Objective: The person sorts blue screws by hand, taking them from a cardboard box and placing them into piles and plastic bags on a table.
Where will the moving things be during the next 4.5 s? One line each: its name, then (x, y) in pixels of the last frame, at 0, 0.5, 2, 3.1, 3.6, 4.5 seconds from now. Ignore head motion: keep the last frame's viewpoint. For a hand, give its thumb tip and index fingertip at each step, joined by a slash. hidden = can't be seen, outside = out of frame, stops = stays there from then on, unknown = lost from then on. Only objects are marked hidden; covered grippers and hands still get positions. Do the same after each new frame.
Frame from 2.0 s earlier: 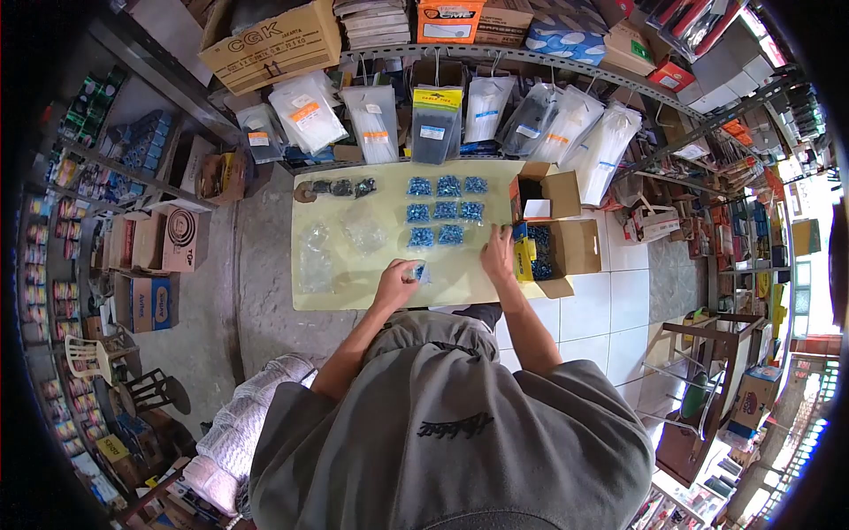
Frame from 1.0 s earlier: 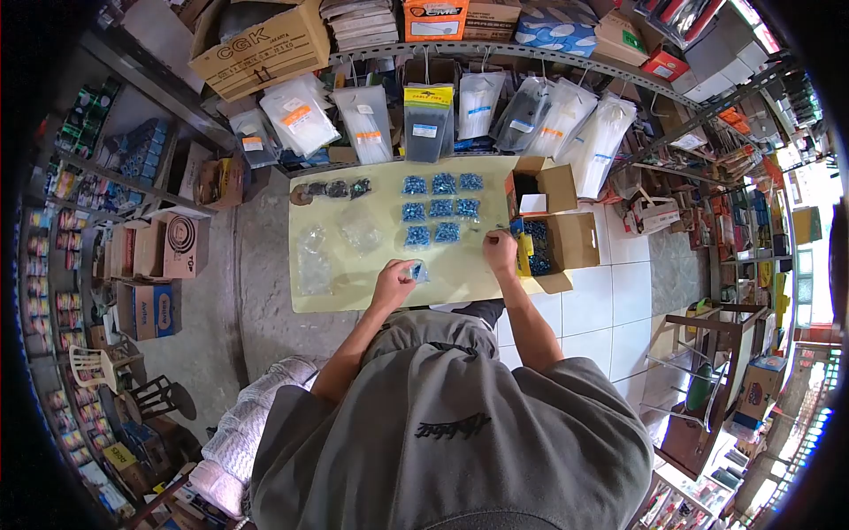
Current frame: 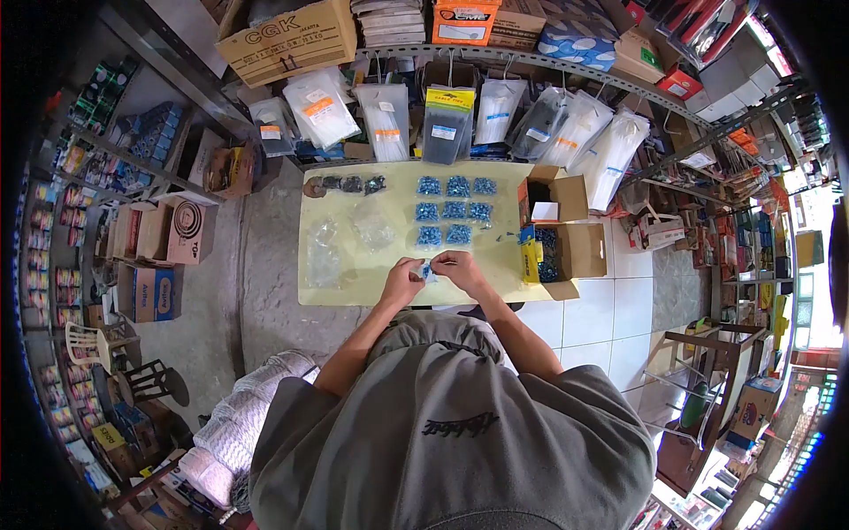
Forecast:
right hand: (434, 264)/(432, 263) (446, 252)/(447, 250) (429, 273)/(425, 264) (505, 250)/(511, 232) (508, 248)/(509, 241) (502, 243)/(504, 241)

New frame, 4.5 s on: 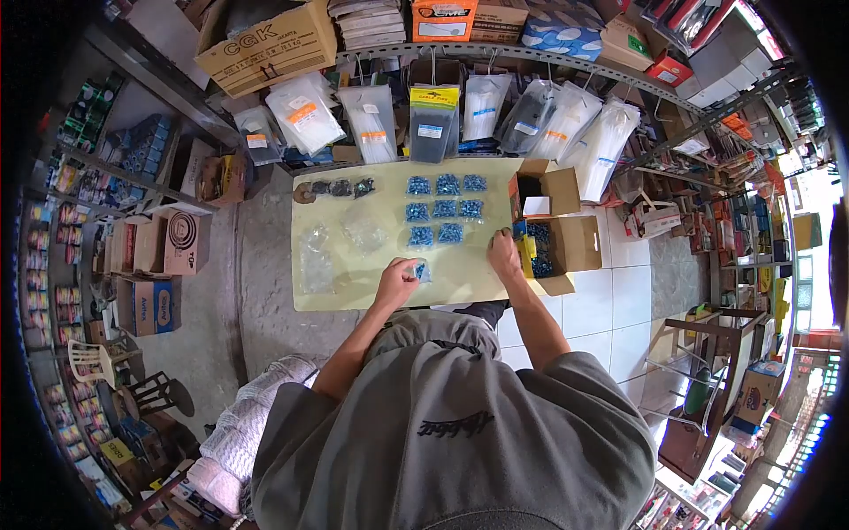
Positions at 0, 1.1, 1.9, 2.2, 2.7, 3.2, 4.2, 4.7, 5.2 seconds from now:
right hand: (494, 240)/(497, 238) (424, 261)/(422, 262) (501, 238)/(500, 236) (502, 238)/(502, 238) (460, 255)/(457, 255) (421, 261)/(423, 257) (495, 240)/(508, 218) (498, 240)/(502, 230) (475, 252)/(473, 249)

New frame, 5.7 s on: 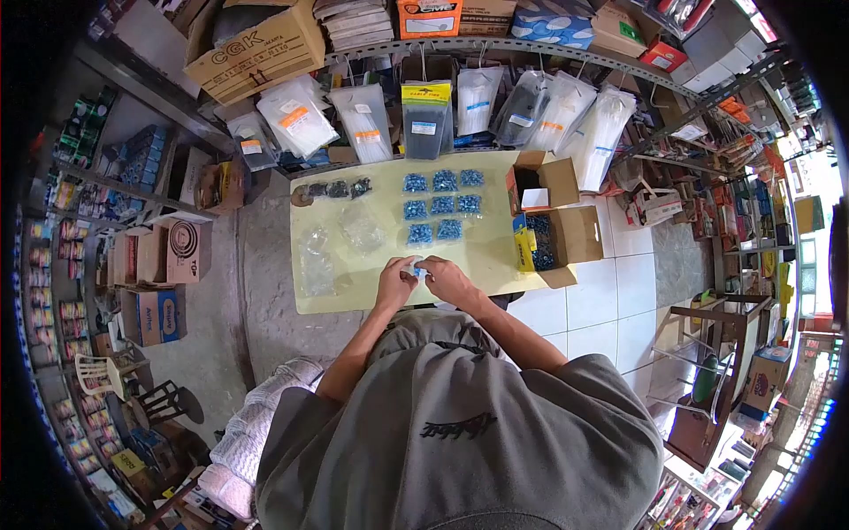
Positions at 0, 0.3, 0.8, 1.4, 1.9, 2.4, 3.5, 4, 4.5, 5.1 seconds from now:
small clear bag of blue screws: (418, 272) (420, 270) (432, 272) (457, 269) stops
clear plastic packet with yellow header: hidden hidden (527, 238) (527, 238) (528, 237) (540, 227) (550, 231) stops
left hand: (415, 279)/(415, 258) (414, 281)/(415, 261) (430, 281)/(433, 261) (450, 282)/(455, 264) (454, 275)/(454, 259) (453, 268)/(453, 260) (454, 273)/(454, 258) (453, 269)/(446, 261) (459, 271)/(452, 266) (460, 272)/(453, 265)
right hand: (431, 274)/(419, 265) (436, 275)/(427, 262) (526, 250)/(528, 238) (538, 241)/(532, 218) (535, 232)/(530, 224) (549, 223)/(545, 222) (526, 229)/(515, 227) (466, 266)/(475, 258) (472, 268)/(479, 261) (473, 269)/(466, 269)

